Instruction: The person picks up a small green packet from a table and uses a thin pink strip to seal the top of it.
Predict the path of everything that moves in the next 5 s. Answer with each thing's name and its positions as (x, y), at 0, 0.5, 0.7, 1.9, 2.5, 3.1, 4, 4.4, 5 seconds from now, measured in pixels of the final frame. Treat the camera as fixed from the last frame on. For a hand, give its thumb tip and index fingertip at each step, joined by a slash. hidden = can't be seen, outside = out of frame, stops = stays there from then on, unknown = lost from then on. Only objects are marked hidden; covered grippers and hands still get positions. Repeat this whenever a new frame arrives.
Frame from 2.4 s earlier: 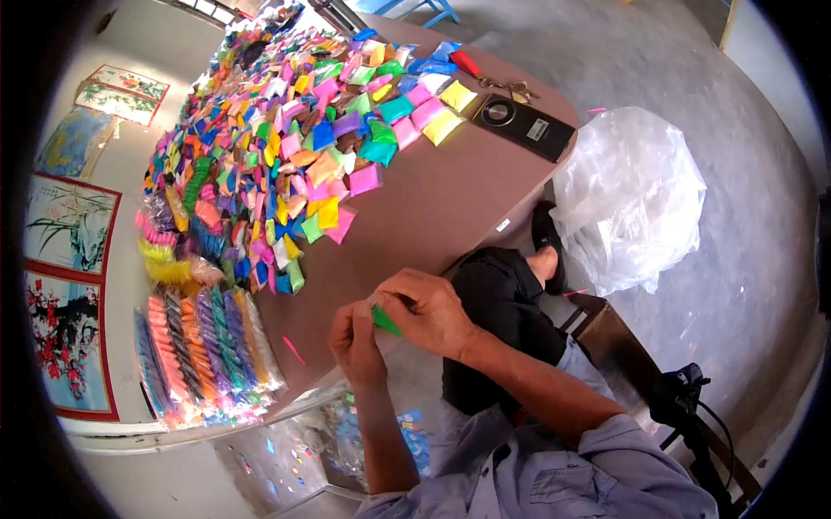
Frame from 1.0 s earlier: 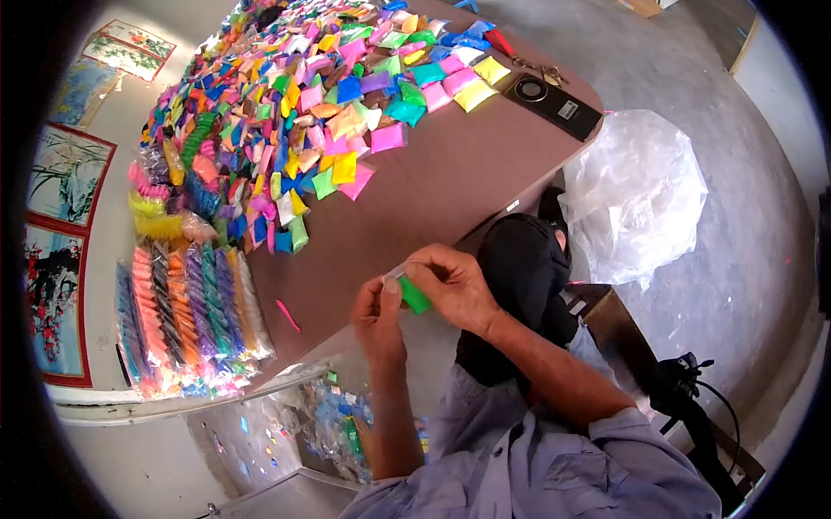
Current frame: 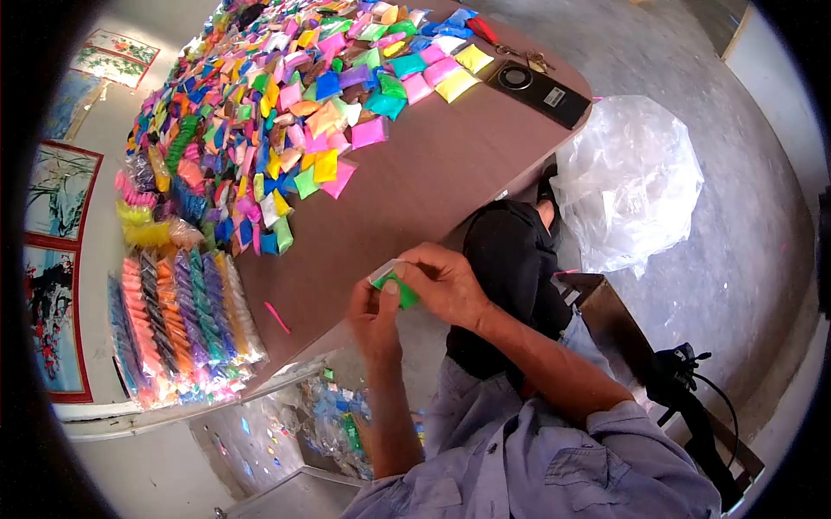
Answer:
small green packet: (397, 287) (392, 277) (392, 270) (389, 265) (399, 282) (405, 288) (380, 258) (377, 229) (364, 226)
thin pink strip: (277, 318) (277, 318) (277, 318) (277, 318) (277, 318) (277, 318) (277, 318) (277, 318) (293, 305)
left hand: (386, 282)/(390, 274) (390, 283)/(392, 272) (397, 281)/(398, 271) (389, 284)/(391, 272) (388, 280)/(392, 274) (386, 278)/(389, 275) (363, 256)/(370, 254) (279, 300)/(273, 303) (285, 321)/(283, 323)
right hand: (399, 271)/(395, 269) (398, 270)/(397, 267) (401, 264)/(399, 260) (400, 266)/(398, 267) (403, 265)/(402, 267) (406, 270)/(404, 269) (378, 235)/(378, 239) (377, 205)/(377, 199) (378, 245)/(372, 224)

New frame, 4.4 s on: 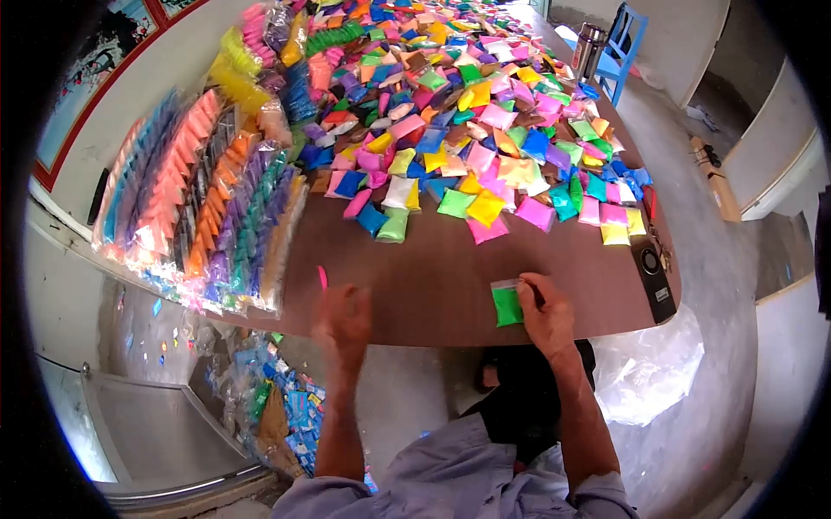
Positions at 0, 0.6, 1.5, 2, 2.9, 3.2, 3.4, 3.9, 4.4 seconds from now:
thin pink strip: (323, 283) (353, 293) (383, 297) (438, 293) (503, 288) (500, 275) (503, 273) (492, 262) (479, 270)
left hand: (366, 291)/(355, 288) (343, 307)/(338, 307) (381, 310)/(377, 307) (438, 312)/(433, 310) (499, 293)/(502, 287) (498, 278)/(499, 273) (501, 278)/(501, 273) (491, 268)/(489, 264) (478, 278)/(475, 274)
right hand: (524, 288)/(525, 281) (506, 320)/(518, 303) (520, 323)/(532, 311) (516, 328)/(526, 313) (515, 320)/(522, 306) stops

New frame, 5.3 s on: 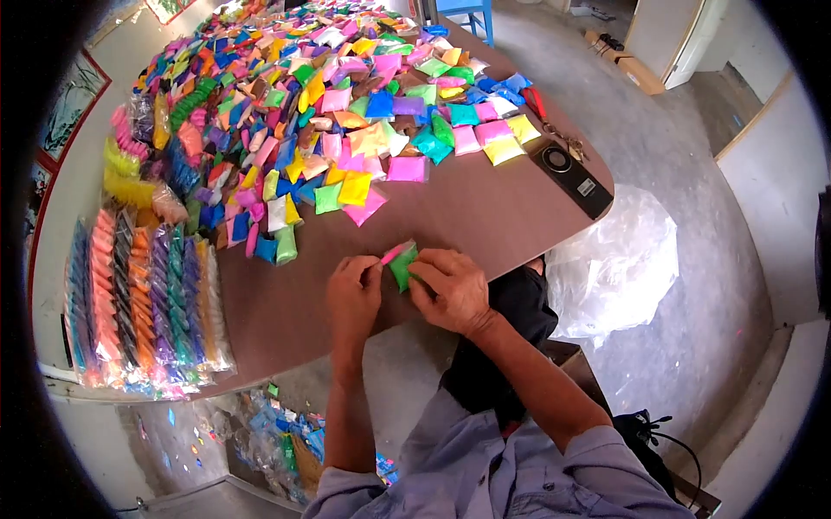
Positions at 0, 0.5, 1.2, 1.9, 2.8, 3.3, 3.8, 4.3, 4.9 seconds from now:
thin pink strip: (388, 257) (396, 247) (368, 251) (395, 263) (390, 250) (397, 242) (388, 259) (394, 263) (396, 257)
left hand: (377, 265)/(375, 262) (385, 251)/(386, 246) (360, 267)/(358, 262) (385, 273)/(382, 267) (382, 264)/(380, 256) (388, 253)/(384, 248) (381, 272)/(378, 268) (384, 274)/(383, 271) (388, 269)/(384, 264)
right hand: (418, 282)/(414, 268) (418, 282)/(414, 269) (426, 268)/(427, 246) (421, 272)/(421, 257) stops

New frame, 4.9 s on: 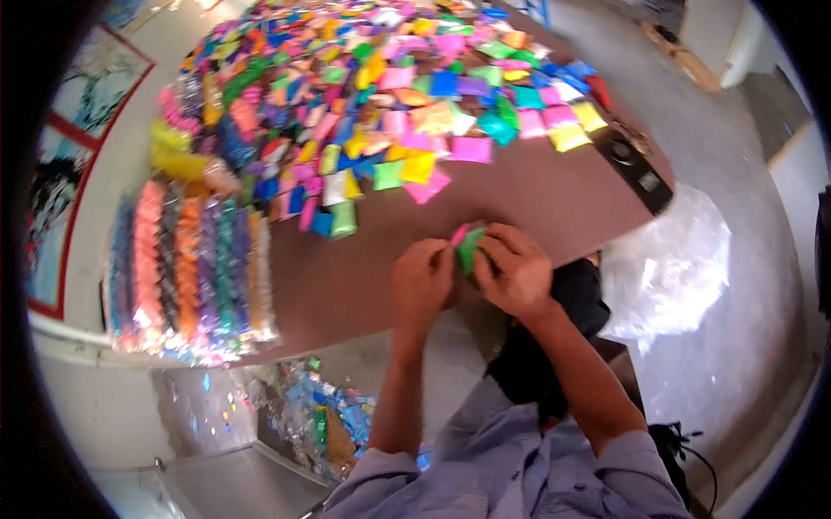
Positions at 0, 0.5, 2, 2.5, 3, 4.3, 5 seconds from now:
thin pink strip: (458, 237) (453, 252) (462, 264) (455, 260) (443, 250) (458, 253) (428, 247)
left hand: (449, 250)/(445, 244) (448, 264)/(445, 259) (454, 279)/(452, 274) (449, 274)/(446, 271) (437, 264)/(435, 261) (447, 266)/(446, 263) (423, 262)/(420, 258)

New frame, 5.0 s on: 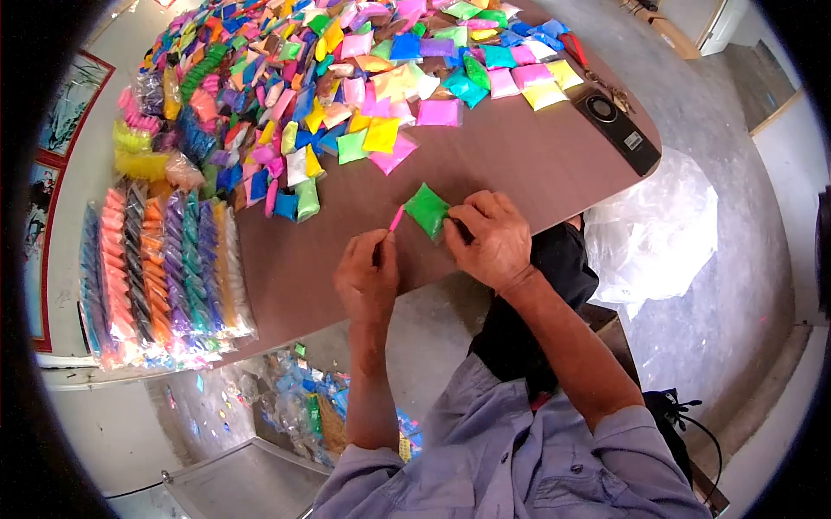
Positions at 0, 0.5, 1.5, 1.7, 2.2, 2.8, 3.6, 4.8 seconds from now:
small green packet: (427, 210) (428, 208) (429, 209) (433, 210) (428, 207) (437, 193) stops
thin pink strip: (396, 221) (397, 220) (414, 198) (427, 194) (393, 197) (429, 157) (430, 164) (438, 173)
left hand: (392, 237)/(388, 234) (393, 236)/(389, 233) (403, 209)/(399, 206) (412, 206)/(407, 202) (387, 209)/(384, 209) (414, 167)/(410, 164) (416, 170)/(411, 168) (425, 179)/(419, 177)
right hand: (454, 223)/(458, 216) (454, 223)/(458, 216) (454, 222)/(458, 217) (454, 222)/(458, 217) (456, 221)/(460, 217) (438, 219)/(442, 190) (453, 210)/(451, 186) (458, 201)/(458, 188)

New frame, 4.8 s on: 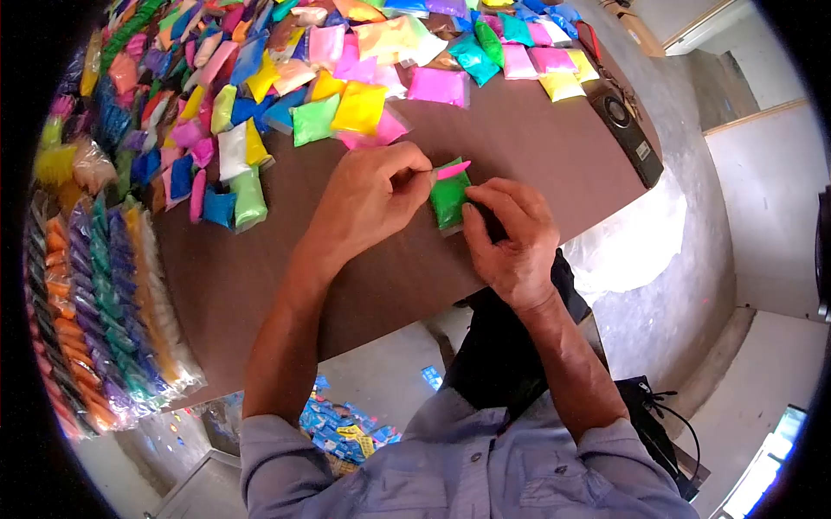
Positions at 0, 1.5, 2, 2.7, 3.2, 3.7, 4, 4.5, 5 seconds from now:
thin pink strip: (449, 171) (456, 170) (442, 163) (460, 181) (453, 173) (434, 160) (442, 166) (451, 172) (458, 177)
left hand: (430, 177)/(422, 175) (435, 177)/(425, 176) (422, 171)/(415, 168) (438, 185)/(431, 182) (431, 180)/(423, 177) (414, 168)/(406, 166) (422, 175)/(412, 174) (429, 180)/(418, 178) (435, 184)/(426, 184)

